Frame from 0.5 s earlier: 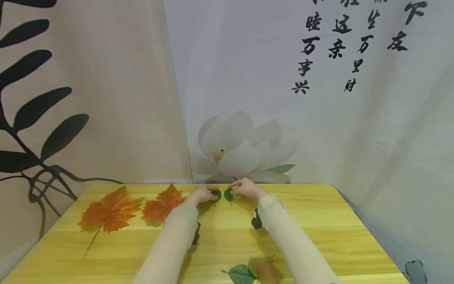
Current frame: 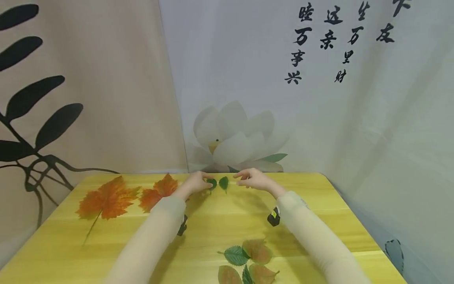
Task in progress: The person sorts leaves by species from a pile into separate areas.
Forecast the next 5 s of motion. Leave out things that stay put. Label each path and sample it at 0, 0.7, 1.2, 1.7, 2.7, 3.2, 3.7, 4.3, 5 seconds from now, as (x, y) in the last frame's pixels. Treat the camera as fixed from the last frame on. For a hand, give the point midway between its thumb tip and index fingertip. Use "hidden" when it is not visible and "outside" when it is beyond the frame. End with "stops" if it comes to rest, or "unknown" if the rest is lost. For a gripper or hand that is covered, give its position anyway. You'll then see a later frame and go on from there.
small green leaf: (236, 256) (236, 256) (236, 256) (236, 255) (234, 252) (231, 249) (232, 234) (233, 218) (243, 185)
left hand: (210, 182) (231, 230) (232, 247) (233, 252) (233, 251) (231, 247) (232, 233) (233, 215) (241, 183)
right hand: (231, 180) (244, 242) (241, 277) stops

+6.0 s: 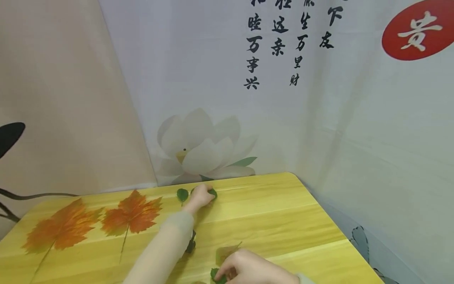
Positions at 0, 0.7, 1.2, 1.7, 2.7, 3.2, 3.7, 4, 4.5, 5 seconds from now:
small folded green leaf: (219, 276) (220, 271) (229, 243) (233, 204) (225, 190) stops
right hand: (215, 283) (217, 278) (224, 250) (228, 207) (221, 190) (220, 191) (218, 192) (218, 192) (217, 191) (220, 189)

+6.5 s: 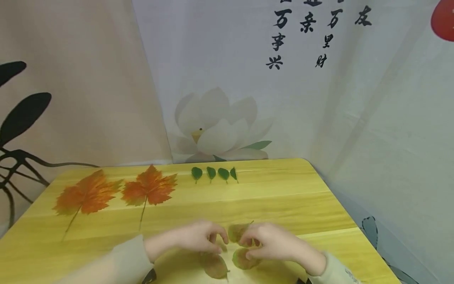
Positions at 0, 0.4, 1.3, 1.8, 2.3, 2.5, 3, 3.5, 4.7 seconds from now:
small orange oval leaf: (215, 266) (215, 266) (212, 266) (208, 265) (211, 261) (213, 252) (206, 212) (193, 194) (188, 207)
small orange oval leaf: (245, 259) (245, 259) (244, 256) (246, 242) (245, 238) (244, 236) (243, 230) (245, 229) (244, 225)
left hand: (220, 247) (218, 259) (216, 260) (213, 261) (212, 255) (212, 247) (208, 208) (193, 188) (186, 203)
right hand: (240, 250) (241, 264) (243, 264) (246, 249) (244, 239) (242, 235) (242, 230) (242, 229) (241, 222)

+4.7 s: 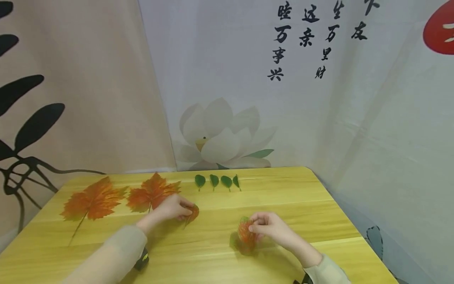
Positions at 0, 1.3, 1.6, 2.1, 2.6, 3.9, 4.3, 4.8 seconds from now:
small orange oval leaf: (247, 233) (215, 207) (210, 208) (209, 215) stops
right hand: (244, 227) (213, 197) (207, 201) (205, 207) (204, 211) (205, 213) (205, 211) (208, 206)

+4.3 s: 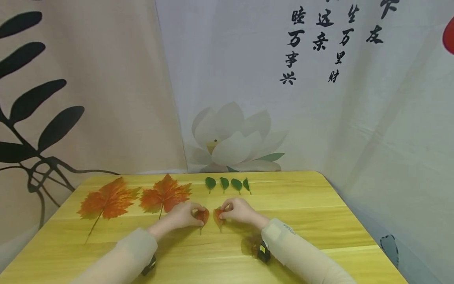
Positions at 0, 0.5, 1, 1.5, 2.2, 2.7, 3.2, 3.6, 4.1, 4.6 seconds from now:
small orange-green oval leaf: (250, 245) (250, 245) (250, 245) (250, 245) (250, 243) (253, 237) (255, 226) (255, 223) (254, 213) (247, 201)
small orange oval leaf: (258, 250) (258, 250) (258, 250) (259, 248) (261, 246) (265, 239) (270, 231) (275, 227) (283, 226) (285, 225)
left hand: (201, 217) (200, 209) (218, 217) (241, 228) (241, 240) (247, 241) (247, 226) (247, 223) (247, 213) (242, 194)
right hand: (216, 213) (219, 208) (241, 224) (257, 254) (254, 255) (257, 247) (267, 233) (271, 225) (281, 225) (278, 222)

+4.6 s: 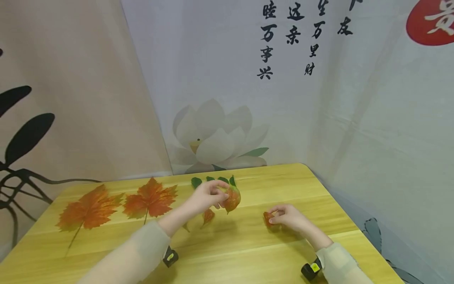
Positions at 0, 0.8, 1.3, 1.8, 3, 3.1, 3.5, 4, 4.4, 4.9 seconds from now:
small orange-green oval leaf: (231, 199) (229, 202) (230, 205) (230, 212) (227, 214) (227, 214) stops
small orange oval leaf: (270, 219) (258, 222) (258, 223) (258, 222) (257, 222) (257, 222) (256, 221) (254, 220) (248, 217) (245, 214)
left hand: (225, 192) (226, 197) (228, 203) (228, 210) (224, 217) stops
right hand: (263, 217) (253, 217) (253, 218) (253, 218) (254, 219) (253, 219) (253, 218) (250, 216) (244, 213) (240, 209)

